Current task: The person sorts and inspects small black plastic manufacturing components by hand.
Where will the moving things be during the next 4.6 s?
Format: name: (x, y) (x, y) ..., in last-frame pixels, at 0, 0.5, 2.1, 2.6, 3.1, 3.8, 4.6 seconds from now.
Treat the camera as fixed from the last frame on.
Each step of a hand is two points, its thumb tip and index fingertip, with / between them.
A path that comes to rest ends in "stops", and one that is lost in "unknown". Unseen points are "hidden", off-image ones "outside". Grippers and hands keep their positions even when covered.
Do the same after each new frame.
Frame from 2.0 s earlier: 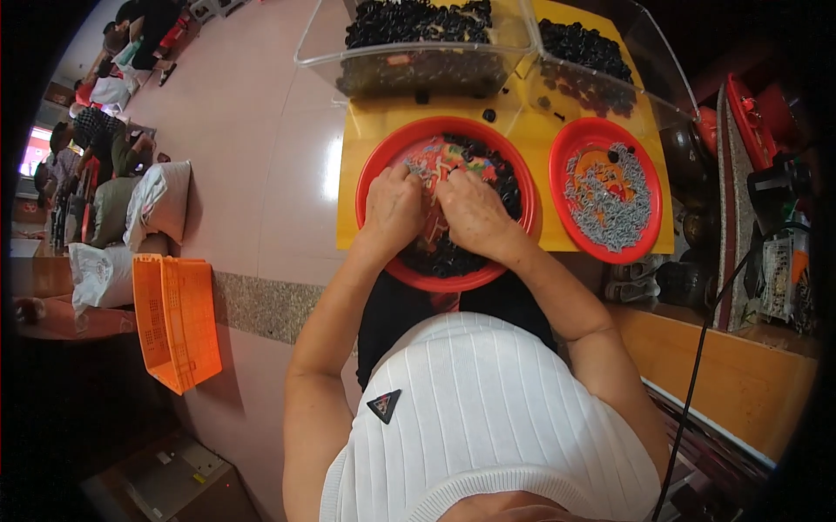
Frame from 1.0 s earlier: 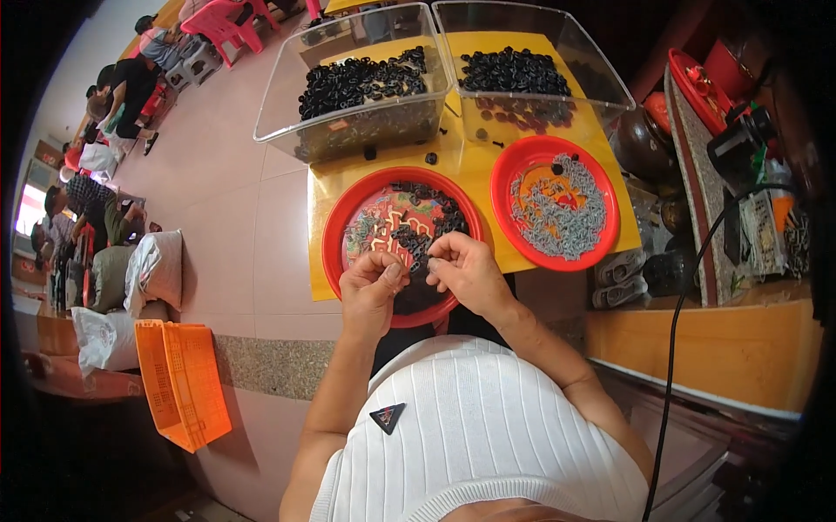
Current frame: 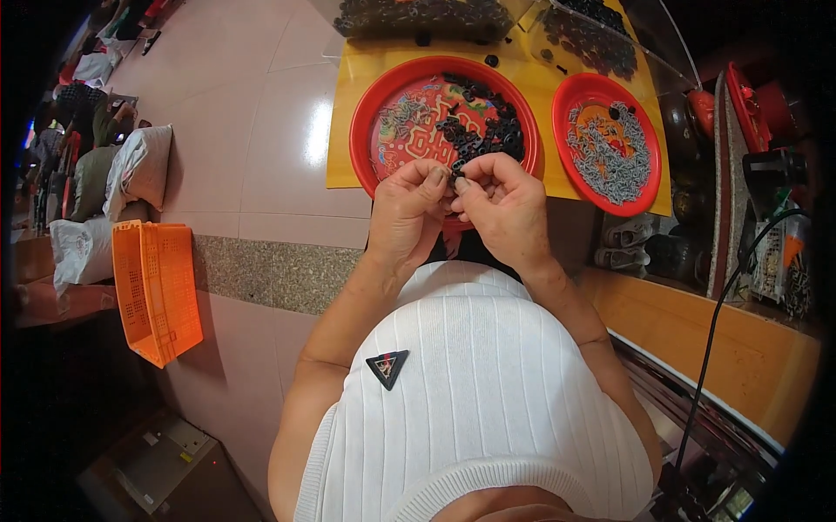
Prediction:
small black plastic pin: (457, 175) (457, 182) (478, 177) (474, 176) (482, 173) (473, 177) (462, 181)
left hand: (437, 170)/(444, 171) (438, 174)/(443, 176) (381, 140)/(379, 127) (374, 159)/(378, 154) (447, 130)/(455, 118) (458, 188)/(465, 178) (434, 191)/(435, 164)
right hand: (459, 181)/(461, 174) (460, 187)/(462, 184) (481, 179)/(482, 177) (479, 177)/(478, 175) (490, 176)/(490, 172) unknown

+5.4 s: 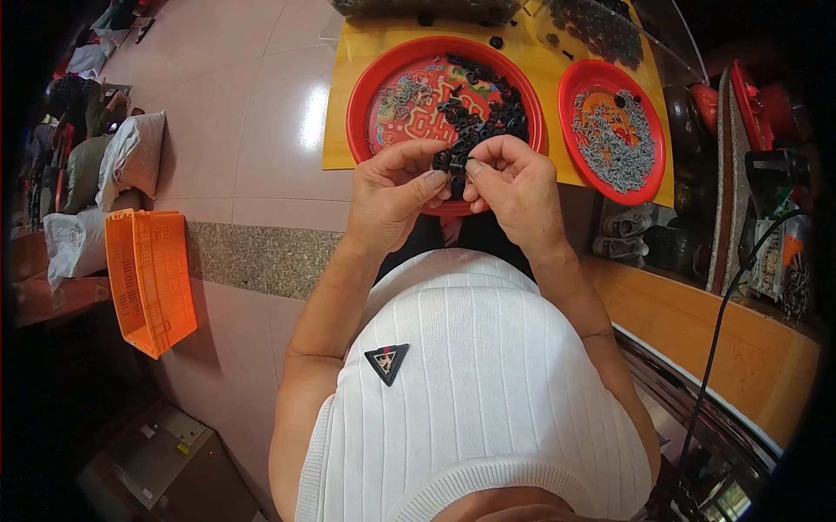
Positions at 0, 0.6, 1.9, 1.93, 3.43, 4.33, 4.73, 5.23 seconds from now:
round black plastic cap: (441, 162) (445, 165) (455, 173) (455, 173) hidden hidden hidden hidden
left hand: (438, 176)/(439, 143) (445, 181)/(444, 150) (451, 183)/(454, 156) (452, 183)/(455, 157) (413, 171)/(413, 148) (403, 163)/(406, 152) (368, 137)/(375, 126) (374, 133)/(376, 131)
right hand: (470, 165)/(470, 162) (470, 167)/(472, 165) (468, 170)/(465, 165) (468, 170)/(465, 166) outside (443, 158)/(433, 152) (451, 149)/(454, 142) (471, 145)/(474, 142)

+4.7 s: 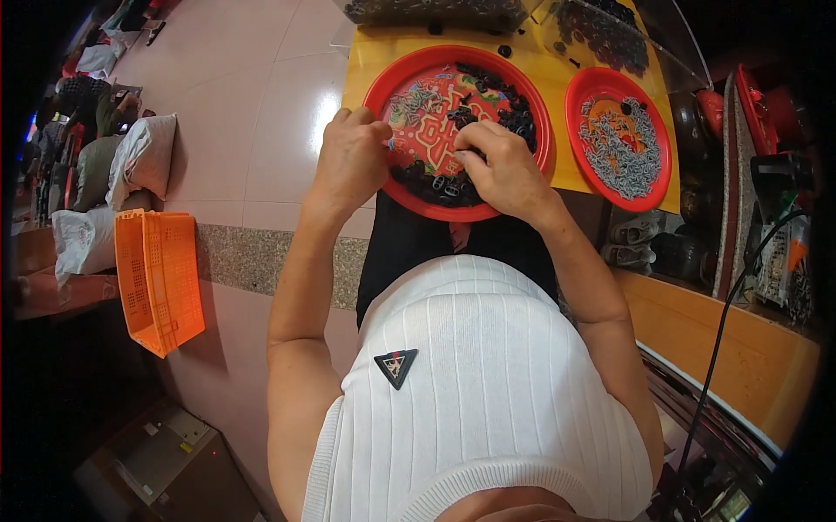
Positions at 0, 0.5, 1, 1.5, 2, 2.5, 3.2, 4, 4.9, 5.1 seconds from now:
small black plastic pin: (457, 151) (472, 150) (481, 146) (471, 158) (471, 166) (464, 173) (461, 176) (464, 174) (502, 165) (497, 163)
left hand: (380, 144)/(387, 132) (386, 139)/(387, 137) (376, 128)/(382, 119) (384, 149)/(390, 142) (438, 154)/(437, 151) (448, 172)/(446, 159) (437, 169)/(434, 152) (454, 173)/(450, 163) (432, 185)/(441, 173) (445, 180)/(448, 167)
right hand: (461, 156)/(464, 150) (481, 153)/(483, 149) (485, 149)/(486, 145) (478, 162)/(475, 153) (475, 168)/(472, 159) (471, 174)/(466, 166) (464, 181)/(470, 169) (467, 179)/(474, 174) (507, 166)/(502, 158) (502, 166)/(499, 160)

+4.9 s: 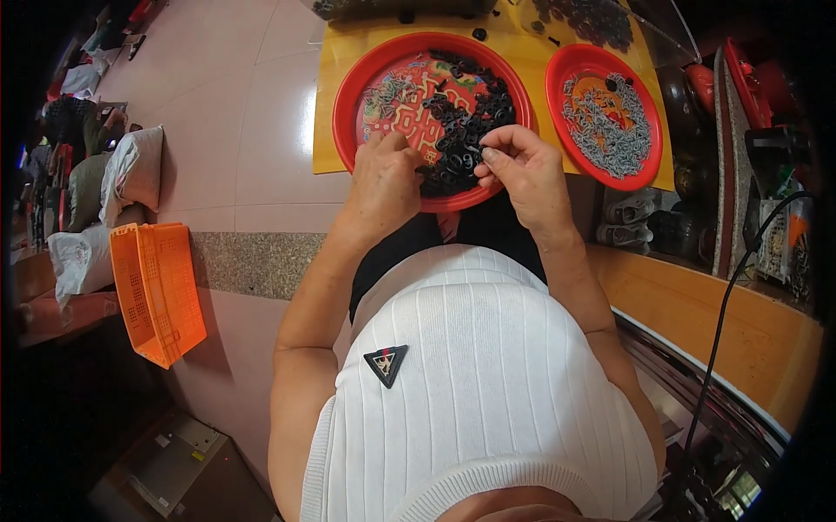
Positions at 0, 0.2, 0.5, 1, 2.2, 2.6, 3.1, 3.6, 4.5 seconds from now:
small black plastic pin: (481, 150) (476, 149) (467, 155) (458, 169) hidden hidden hidden hidden hidden
round black plastic cap: hidden (428, 162) (435, 161) (433, 166) (445, 179) (444, 179) (442, 166) hidden hidden
left hand: (412, 176)/(420, 163) (424, 170)/(426, 156) (431, 167)/(431, 146) (427, 175)/(432, 150) (440, 187)/(443, 163) (440, 188)/(446, 165) (441, 179)/(442, 152) (355, 150)/(355, 138) (361, 146)/(366, 140)
right hand: (486, 150)/(481, 143) (482, 151)/(478, 145) (473, 158)/(469, 148) (463, 174)/(463, 162) (458, 182)/(455, 171) (453, 182)/(451, 173) (451, 168)/(450, 167) outside (430, 148)/(423, 145)

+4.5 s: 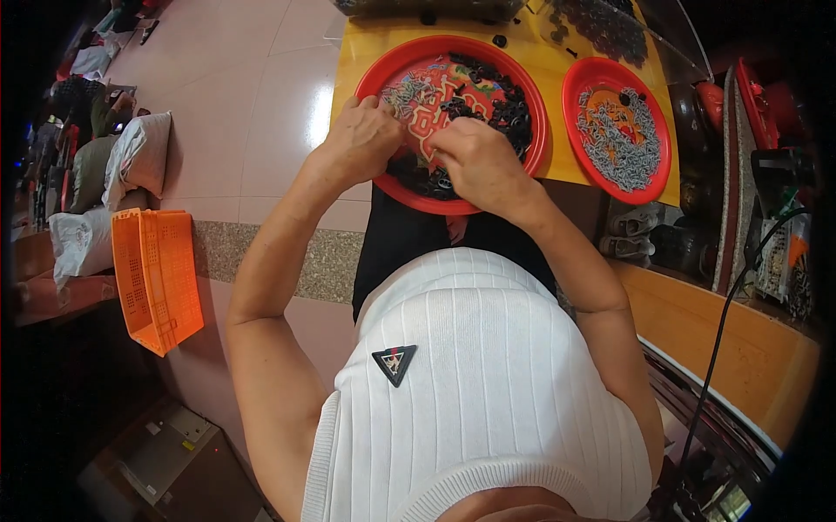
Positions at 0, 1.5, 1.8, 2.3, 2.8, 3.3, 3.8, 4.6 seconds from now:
small black plastic pin: hidden (453, 178) (466, 167) (446, 176) (447, 178) (450, 177) (499, 151) (499, 162)
left hand: (377, 144)/(382, 139) (450, 177)/(453, 165) (430, 171)/(430, 161) (422, 169)/(420, 148) (429, 177)/(424, 153) (441, 178)/(437, 166) (393, 167)/(398, 149) (399, 172)/(404, 153)
right hand: (447, 151)/(440, 147) (459, 178)/(455, 170) (471, 171)/(469, 164) (453, 178)/(451, 169) (452, 182)/(453, 175) (453, 182)/(455, 183) (504, 151)/(502, 149) (505, 163)/(501, 160)

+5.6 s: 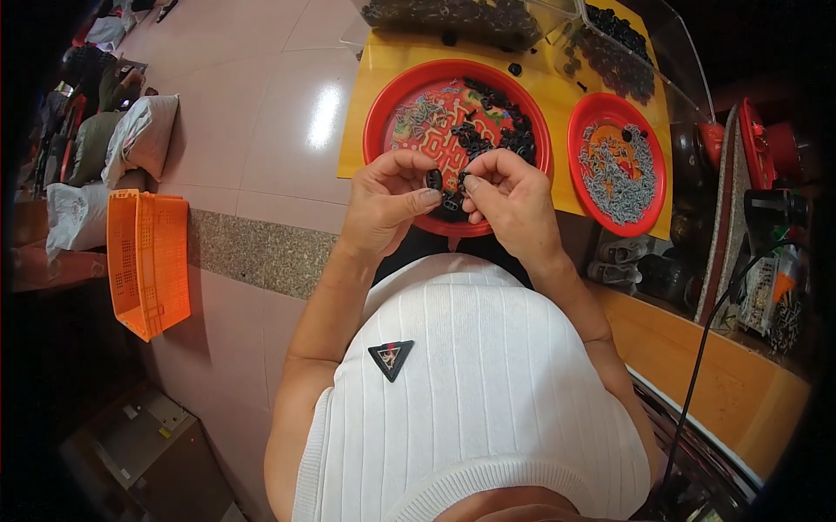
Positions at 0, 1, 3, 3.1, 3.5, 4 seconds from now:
round black plastic cap: (434, 180) (452, 182) hidden hidden hidden hidden
left hand: (435, 196)/(429, 163) (453, 199)/(453, 167) (379, 171)/(388, 159) (381, 175)/(390, 163) (389, 182)/(403, 176) (377, 156)/(384, 144)
right hand: (469, 181)/(468, 176) (467, 181)/(467, 178) (574, 89)/(562, 85) (549, 99)/(539, 97) (448, 173)/(443, 159) (458, 167)/(462, 166)

